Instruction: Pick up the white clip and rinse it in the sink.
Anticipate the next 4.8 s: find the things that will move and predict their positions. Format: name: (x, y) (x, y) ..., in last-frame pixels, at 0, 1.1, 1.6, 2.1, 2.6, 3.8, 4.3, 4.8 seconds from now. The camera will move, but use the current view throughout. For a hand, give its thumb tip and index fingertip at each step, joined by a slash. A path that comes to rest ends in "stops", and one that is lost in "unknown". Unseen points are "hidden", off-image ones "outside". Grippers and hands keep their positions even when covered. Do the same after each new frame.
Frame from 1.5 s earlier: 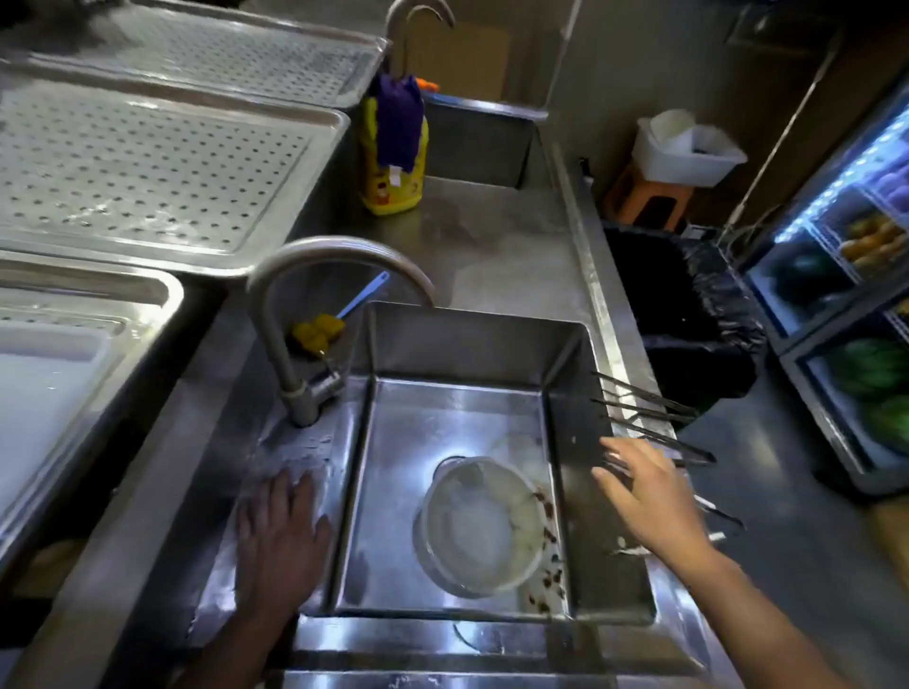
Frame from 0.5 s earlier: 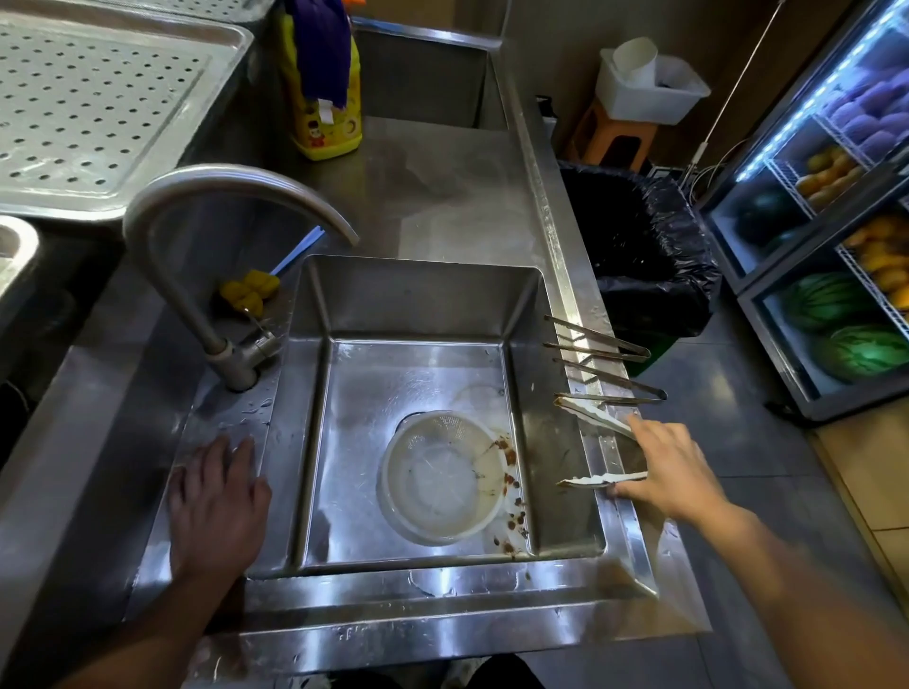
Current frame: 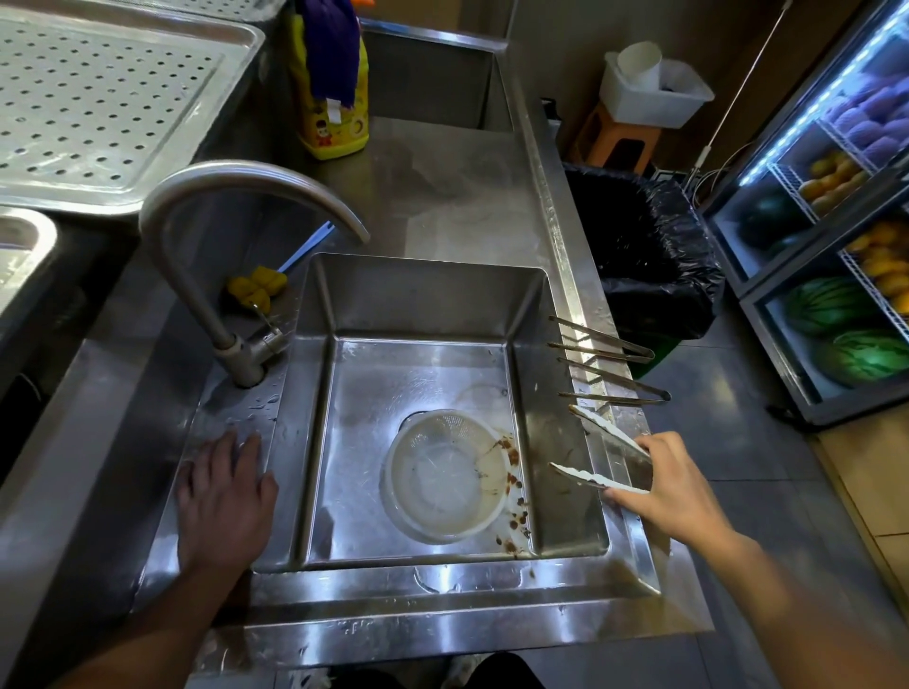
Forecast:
white tongs: (614, 457) (353, 407) (269, 408) (212, 409) (219, 409) (207, 415) (221, 414) (258, 417)
left hand: (263, 478)/(249, 446) (329, 440)/(332, 411) (288, 442)/(283, 432) (241, 440)/(242, 437) (242, 443)/(240, 431) (230, 452)/(228, 427) (247, 448)/(241, 424) (276, 449)/(277, 426)
right hand: (605, 495)/(630, 450) (347, 422)/(341, 426) (318, 374)/(322, 392) (242, 303)/(251, 313) (263, 307)/(262, 314) (268, 306)/(263, 306) (269, 310)/(268, 309) (321, 330)/(299, 357)

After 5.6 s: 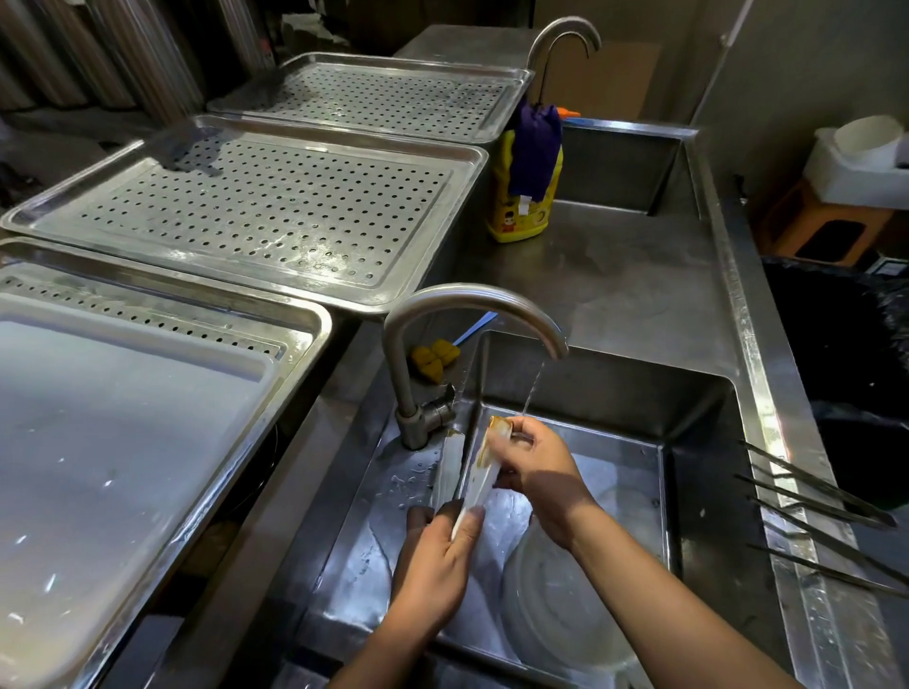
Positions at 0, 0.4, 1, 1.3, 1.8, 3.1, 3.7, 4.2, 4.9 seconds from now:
white tongs: (466, 483) (481, 470) (482, 476) (480, 475) (479, 473) (516, 440) (527, 408) (551, 423) (567, 435)
left hand: (477, 505)/(481, 504) (495, 491)/(495, 481) (511, 504)/(488, 480) (515, 502)/(494, 484) (510, 505)/(484, 480) (540, 466)/(536, 480) (522, 424)/(538, 437) (514, 403)/(535, 454) (537, 437)/(540, 436)
right hand: (489, 433)/(489, 436) (512, 419)/(500, 433) (526, 412)/(513, 411) (516, 418)/(511, 410) (514, 429)/(511, 413) (522, 423)/(524, 415) (526, 417)/(517, 407) (554, 441)/(553, 432) (585, 453)/(586, 463)

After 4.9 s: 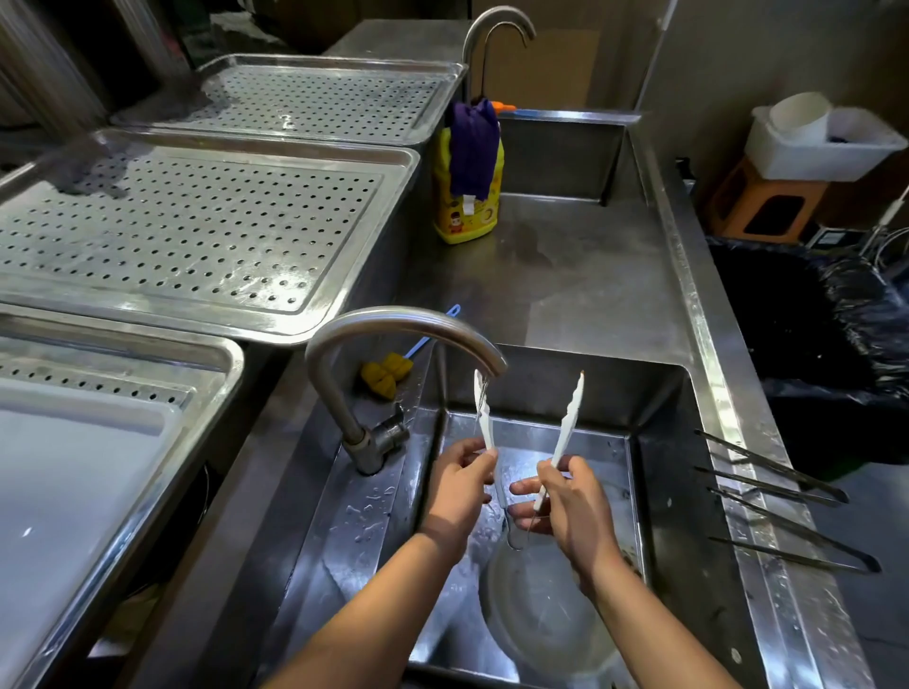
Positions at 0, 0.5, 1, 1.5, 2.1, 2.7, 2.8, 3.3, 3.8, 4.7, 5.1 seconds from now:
white tongs: (521, 448) (485, 465) (471, 486) (433, 497) (434, 486) (435, 477) (435, 477) (439, 474) (442, 473) (436, 471) (496, 462)
left hand: (492, 452)/(494, 451) (475, 480)/(469, 466) (463, 516)/(462, 486) (446, 510)/(437, 474) (467, 518)/(446, 481) (456, 524)/(448, 488) (451, 530)/(448, 489) (440, 547)/(450, 491) (443, 537)/(447, 494) (451, 502)/(452, 480) (477, 471)/(496, 492)
right hand: (541, 465)/(542, 476) (501, 471)/(508, 486) (496, 449)/(498, 471) (459, 456)/(454, 422) (473, 439)/(457, 423) (469, 444)/(465, 408) (464, 444)/(464, 398) (473, 432)/(463, 439) (471, 426)/(460, 428) (473, 409)/(463, 404) (490, 412)/(489, 395)

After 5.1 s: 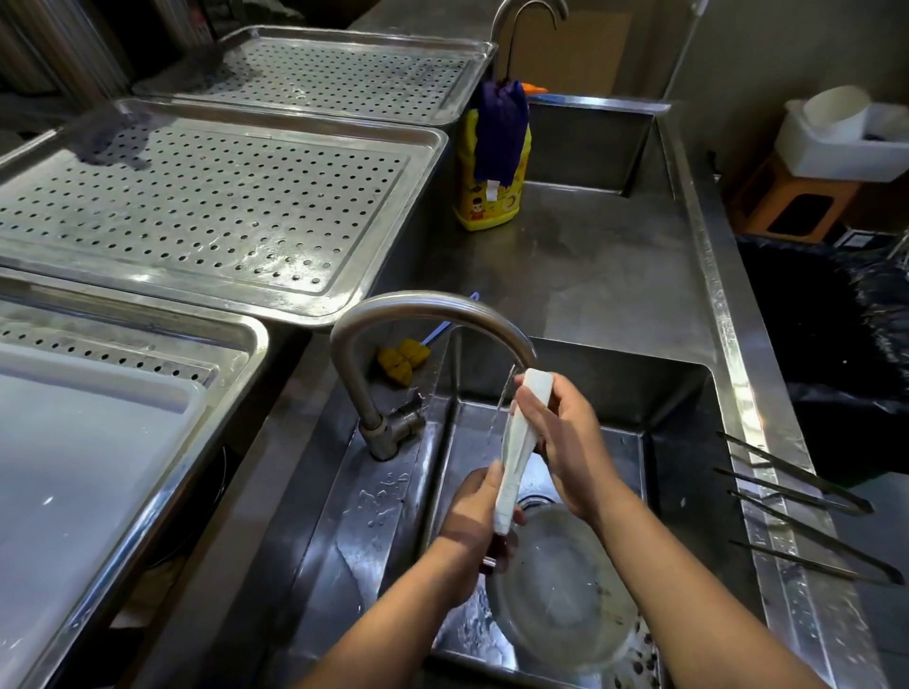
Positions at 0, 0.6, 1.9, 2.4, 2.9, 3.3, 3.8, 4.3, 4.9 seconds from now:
white tongs: (517, 455) (503, 421) (531, 436) (537, 437) (524, 427) (500, 403) (471, 426) (500, 458) (497, 464)
left hand: (497, 463)/(514, 485) (504, 451)/(522, 459) (491, 411)/(498, 412) (537, 462)/(538, 431) (493, 394)/(504, 403) (491, 402)/(487, 387) (497, 467)/(505, 459) (479, 506)/(459, 431) (434, 481)/(455, 429)
right hand: (515, 404)/(513, 387) (484, 449)/(487, 428) (534, 445)/(548, 466) (539, 448)/(531, 441) (543, 430)/(531, 452) (514, 434)/(505, 425) (497, 473)/(499, 471) (516, 401)/(505, 392) (499, 417)/(521, 394)

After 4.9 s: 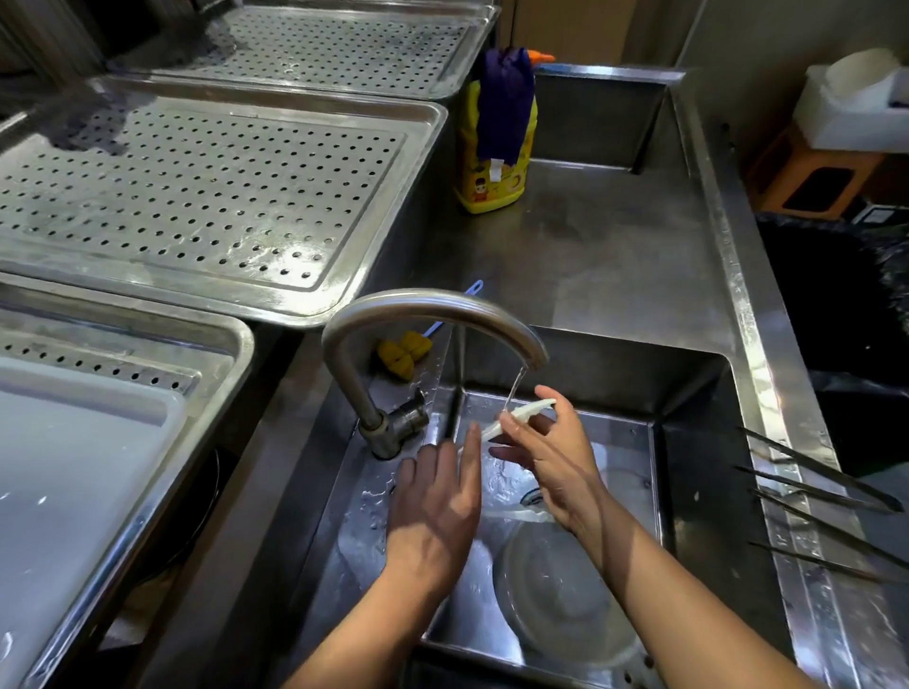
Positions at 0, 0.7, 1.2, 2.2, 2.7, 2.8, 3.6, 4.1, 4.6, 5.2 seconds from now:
white tongs: (504, 466) (504, 468) (507, 437) (510, 440) (509, 441) (512, 450) (531, 426) (536, 433) (529, 433) (547, 461)
left hand: (438, 485)/(459, 430) (465, 512)/(466, 429) (488, 465)/(506, 459) (492, 453)/(497, 486) (502, 459)/(479, 485) (509, 472)/(477, 485) (516, 433)/(537, 443) (498, 375)/(531, 381) (527, 427)/(534, 408) (505, 386)/(529, 394)
right hand: (506, 417)/(529, 391) (525, 403)/(529, 389) (505, 416)/(505, 400) (530, 352)/(510, 379) (532, 361)/(531, 381) (559, 357)/(552, 379) (510, 454)/(515, 440) (532, 470)/(530, 457) (533, 467)/(519, 461) (560, 468)/(554, 489)

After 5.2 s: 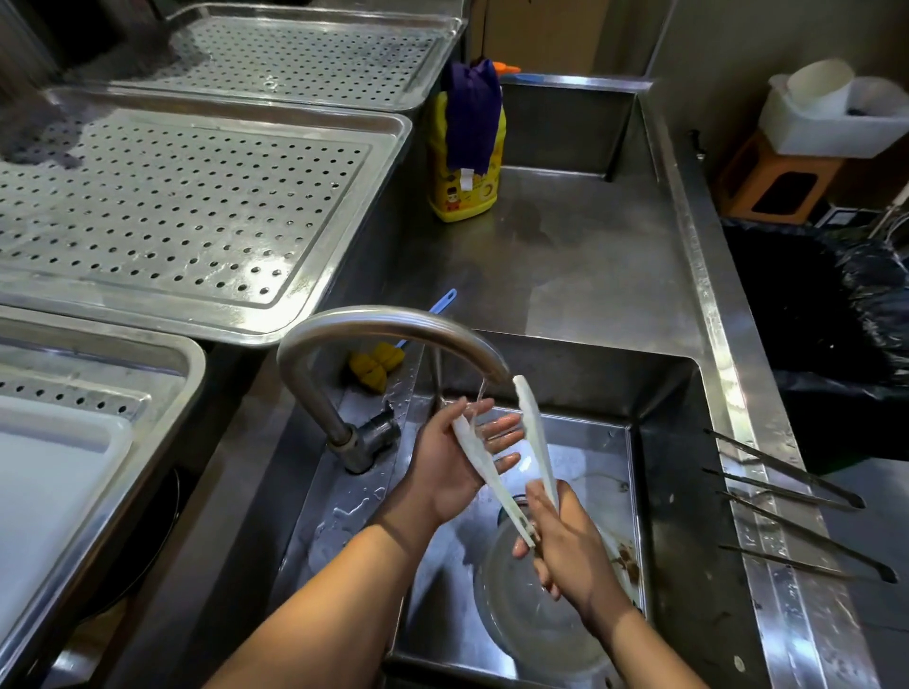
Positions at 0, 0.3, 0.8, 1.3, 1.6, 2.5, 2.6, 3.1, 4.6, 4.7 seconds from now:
white tongs: (517, 472) (485, 456) (449, 422) (454, 480) (460, 443) (454, 363) (456, 360) (484, 384) (549, 606) (551, 605)
left hand: (474, 397)/(498, 404) (480, 414)/(492, 380) (469, 421)/(458, 378) (491, 460)/(484, 431) (477, 466)/(484, 418) (450, 341)/(457, 346) (433, 387)/(437, 375) (381, 552)/(374, 505) (374, 547)/(373, 492) (374, 547)/(373, 493)
right hand: (529, 478)/(523, 500) (491, 459)/(485, 503) (441, 398)/(432, 391) (482, 456)/(473, 428) (468, 390)/(467, 409) (452, 434)/(456, 403) (440, 429)/(446, 396) (455, 408)/(441, 422) (532, 630)/(571, 630) (535, 629)/(571, 629)

